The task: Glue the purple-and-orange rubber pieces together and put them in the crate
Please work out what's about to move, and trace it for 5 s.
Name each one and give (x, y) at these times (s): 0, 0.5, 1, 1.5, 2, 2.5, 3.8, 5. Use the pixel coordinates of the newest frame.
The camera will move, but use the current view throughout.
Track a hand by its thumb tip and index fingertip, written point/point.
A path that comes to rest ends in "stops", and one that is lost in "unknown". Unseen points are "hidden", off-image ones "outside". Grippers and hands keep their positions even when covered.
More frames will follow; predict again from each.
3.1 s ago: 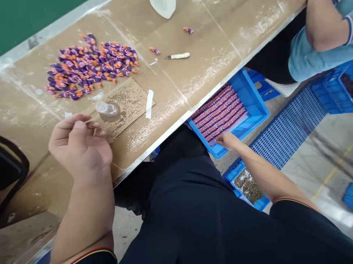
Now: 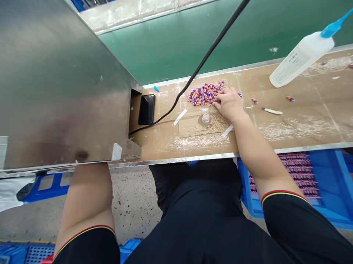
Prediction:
purple-and-orange rubber piece: hidden (210, 104) (205, 114) (208, 111) (203, 106) (197, 111) stops
small pink rubber piece: hidden hidden (122, 170) (194, 111) stops
right hand: (212, 103)/(214, 105) (211, 105)/(210, 106) (208, 115)/(204, 118) (209, 110)/(207, 113) (201, 105)/(201, 106) (196, 113)/(195, 112) (195, 112)/(194, 113) (195, 112)/(192, 112)

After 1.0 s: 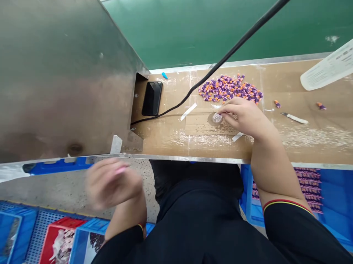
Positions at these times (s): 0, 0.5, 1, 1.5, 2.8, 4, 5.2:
purple-and-orange rubber piece: (217, 113) (222, 110) (218, 104) (211, 109) (208, 109) (209, 109) (314, 165)
small pink rubber piece: (120, 171) (208, 109) (206, 109) (206, 107) (207, 108) (207, 107) hidden
left hand: (103, 183)/(121, 163) (211, 110)/(211, 104) (208, 109)/(208, 109) (208, 106)/(208, 108) (208, 111)/(209, 111) (208, 119)/(209, 105) (200, 107)/(200, 104)
right hand: (221, 115)/(216, 117) (224, 109)/(221, 112) (217, 103)/(215, 103) (209, 111)/(208, 109) (209, 110)/(206, 111) (209, 111)/(206, 110) (306, 164)/(308, 162)

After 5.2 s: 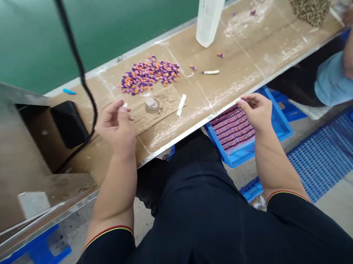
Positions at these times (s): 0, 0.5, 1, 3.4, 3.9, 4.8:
purple-and-orange rubber piece: hidden hidden hidden (146, 94) (148, 103) (142, 93)
left hand: (122, 104)/(121, 101) (131, 114)/(129, 104) (128, 113)/(126, 106) unknown
right hand: (235, 103)/(236, 101) (232, 154)/(231, 155) (230, 154)/(232, 154) (148, 94)/(148, 98) (149, 101)/(150, 107) (143, 93)/(144, 100)

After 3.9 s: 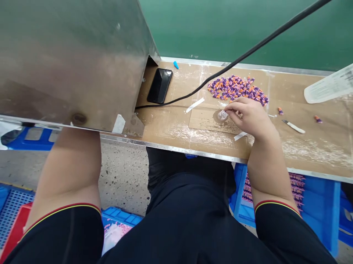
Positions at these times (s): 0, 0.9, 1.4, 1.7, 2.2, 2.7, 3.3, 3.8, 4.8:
purple-and-orange rubber piece: (224, 110) (234, 105) (230, 98) (225, 99) (221, 99) (221, 101) (222, 100) (222, 101) (252, 140)
small pink rubber piece: hidden (207, 112) (221, 99) (218, 96) (218, 98) (219, 100) (221, 99) (221, 99) (250, 140)
right hand: (227, 110)/(222, 113) (235, 106)/(230, 110) (233, 98)/(226, 99) (226, 101)/(222, 99) (220, 103)/(218, 102) (219, 104)/(218, 105) (220, 103)/(218, 106) (220, 103)/(219, 103) (253, 142)/(249, 136)

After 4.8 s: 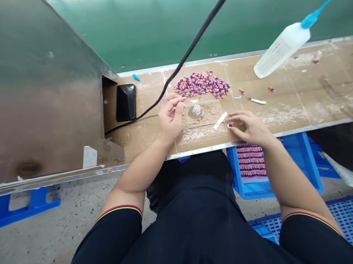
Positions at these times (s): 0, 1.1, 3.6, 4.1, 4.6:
left hand: (182, 103)/(186, 100) (171, 104)/(178, 100) unknown
right hand: (231, 127)/(226, 123) (248, 182)/(246, 182) (200, 101)/(198, 101) (197, 104)/(195, 104) (197, 103)/(197, 104)

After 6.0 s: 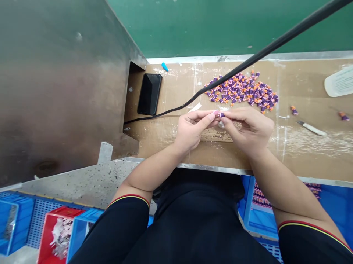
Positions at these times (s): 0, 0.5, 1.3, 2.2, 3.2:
purple-and-orange rubber piece: (221, 115) (220, 116) (223, 118) (251, 147) (268, 207)
left hand: (222, 114)/(217, 112) (223, 119)/(222, 118) (224, 124)/(222, 119) (217, 118)/(218, 115) (208, 119)/(213, 114)
right hand: (221, 118)/(218, 117) (218, 120)/(218, 119) (218, 123)/(220, 121) (256, 149)/(248, 149) (269, 209)/(263, 206)

